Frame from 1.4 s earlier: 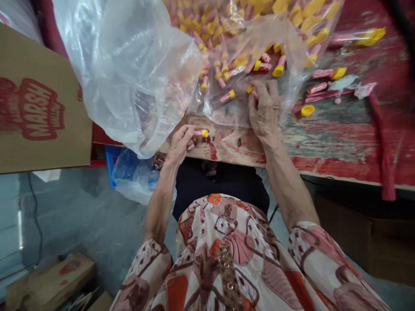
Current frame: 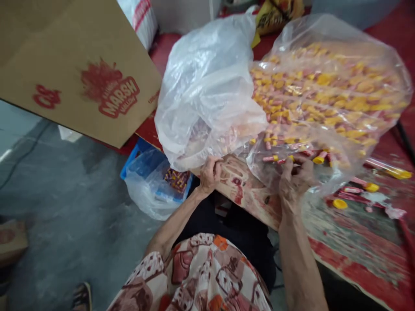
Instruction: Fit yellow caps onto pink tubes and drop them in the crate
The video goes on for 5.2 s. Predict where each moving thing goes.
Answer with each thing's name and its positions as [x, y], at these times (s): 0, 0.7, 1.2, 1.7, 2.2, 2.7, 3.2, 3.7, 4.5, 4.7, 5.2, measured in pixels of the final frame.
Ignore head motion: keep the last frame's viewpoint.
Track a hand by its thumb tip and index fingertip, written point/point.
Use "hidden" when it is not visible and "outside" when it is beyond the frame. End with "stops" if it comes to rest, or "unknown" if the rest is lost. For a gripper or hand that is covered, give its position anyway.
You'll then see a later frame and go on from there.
pink tube with yellow cap: [291, 159] [287, 158] [276, 156] [243, 159] [244, 161] [246, 164] [247, 166] hidden hidden hidden [231, 168]
pink tube with yellow cap: hidden hidden hidden hidden hidden hidden hidden [281, 165] [257, 166] [260, 162] [256, 168]
left hand: [217, 159]/[221, 158] [197, 125]/[194, 120] [240, 151]/[239, 149] [241, 154]/[235, 153] [241, 165]/[246, 164] [242, 171]/[242, 168] [257, 161]/[243, 162] [242, 167]/[239, 168] [197, 133]/[199, 128] [195, 132]/[195, 127] [241, 154]/[237, 154]
right hand: [285, 158]/[288, 161] [284, 157]/[283, 160] [282, 155]/[278, 159] [253, 164]/[245, 164] [279, 158]/[270, 149] [283, 159]/[275, 151] [298, 148]/[294, 144] [277, 163]/[282, 152] [255, 168]/[253, 169] [258, 165]/[256, 166] [258, 165]/[259, 168]

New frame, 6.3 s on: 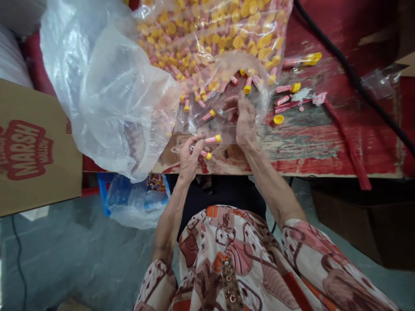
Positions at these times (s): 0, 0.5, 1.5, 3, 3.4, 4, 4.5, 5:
pink tube with yellow cap: [205, 155] [203, 151] [200, 145] [174, 177] hidden hidden hidden hidden
pink tube with yellow cap: [213, 139] [208, 139] [200, 138] [171, 171] hidden hidden hidden hidden
left hand: [204, 138]/[203, 137] [208, 140]/[209, 137] [197, 129]/[197, 135] [157, 162]/[167, 170] [155, 178]/[157, 181] [164, 179]/[169, 175] [138, 124]/[137, 123] [147, 129]/[142, 128]
right hand: [247, 84]/[227, 106] [241, 85]/[227, 107] [227, 105]/[227, 110] [225, 113]/[224, 112] [226, 116]/[225, 112] [223, 118]/[226, 113] [219, 116]/[218, 114] [239, 89]/[235, 87]

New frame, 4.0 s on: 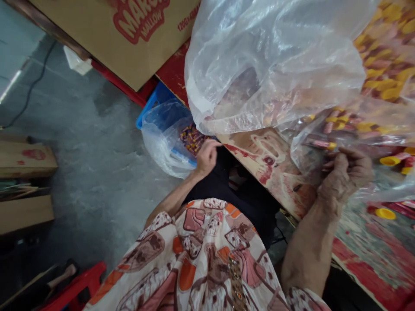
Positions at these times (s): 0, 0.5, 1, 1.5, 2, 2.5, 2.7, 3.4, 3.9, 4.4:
pink tube with yellow cap: hidden hidden [392, 153] [370, 146] [350, 140] [319, 139] [305, 139] [270, 144] stops
pink tube with yellow cap: hidden hidden hidden hidden hidden hidden hidden [337, 140] [341, 142] [351, 145]
left hand: [212, 145]/[219, 145] [245, 78]/[243, 76] [246, 90]/[244, 85] [253, 96]/[250, 89] [282, 141]/[287, 128] [311, 139]/[296, 137] [303, 137]/[288, 137] [275, 138]/[272, 138] [275, 150]/[292, 143] [272, 141]/[273, 131]
right hand: [332, 154]/[339, 153] [336, 150]/[328, 146] [382, 147]/[375, 139] [365, 140]/[356, 141] [351, 150]/[351, 142] unknown

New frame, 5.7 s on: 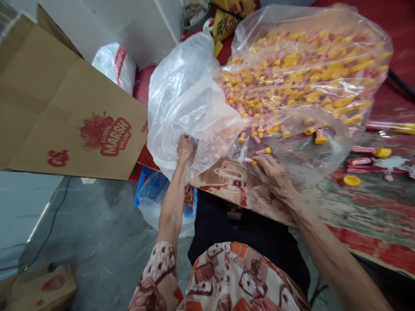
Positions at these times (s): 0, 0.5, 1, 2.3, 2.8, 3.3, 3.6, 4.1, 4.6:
pink tube with yellow cap: hidden [188, 158] [227, 181] hidden [232, 185] [233, 182] [234, 180] [235, 177] [230, 175]
pink tube with yellow cap: [250, 161] [254, 158] [248, 165] hidden [241, 171] [238, 170] [237, 170] [235, 170] [232, 169]
left hand: [191, 138]/[189, 137] [191, 141]/[186, 140] [240, 161]/[236, 162] [245, 175]/[243, 174] [235, 155]/[233, 166] [251, 170]/[242, 167] [244, 166]/[236, 169] [235, 164]/[231, 166] [228, 159]/[225, 165]
right hand: [253, 163]/[247, 162] [255, 162]/[251, 162] [249, 166]/[252, 161] [277, 151]/[272, 145] [282, 143]/[281, 128] [279, 139]/[277, 134] [281, 145]/[277, 146] [254, 163]/[250, 162] [256, 159]/[255, 157]

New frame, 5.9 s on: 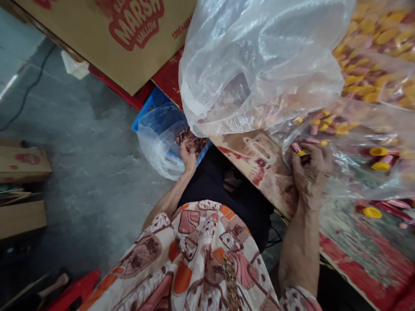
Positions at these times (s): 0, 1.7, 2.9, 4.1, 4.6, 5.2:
pink tube with yellow cap: [298, 149] [295, 146] [275, 151] hidden hidden [223, 105]
left hand: [189, 139]/[189, 138] [236, 96]/[231, 92] [280, 151]/[277, 148] [254, 145]/[263, 141] [236, 124]/[241, 101] [241, 98]/[242, 85]
right hand: [293, 152]/[296, 147] [296, 149]/[291, 146] [349, 146]/[355, 138] [289, 151]/[284, 148] stops

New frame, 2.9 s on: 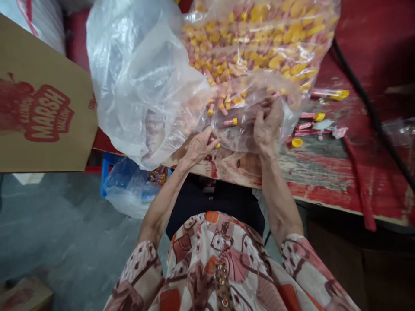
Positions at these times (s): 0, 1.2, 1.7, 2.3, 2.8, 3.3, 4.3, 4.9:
pink tube with yellow cap: [215, 143] hidden hidden [160, 135] [157, 141] [186, 152] hidden [213, 156]
pink tube with yellow cap: hidden [221, 136] [222, 132] [221, 134] [220, 132] [224, 128] hidden [219, 145]
left hand: [219, 141]/[215, 141] [197, 150]/[200, 143] [171, 145]/[163, 128] [167, 122]/[163, 113] [152, 125]/[146, 120] [187, 137]/[187, 131] unknown
right hand: [258, 109]/[257, 101] [222, 138]/[219, 138] [222, 135]/[220, 136] [221, 137]/[219, 136] [220, 135]/[219, 136] [223, 131]/[221, 133] [252, 113]/[249, 115] [245, 108]/[239, 98]

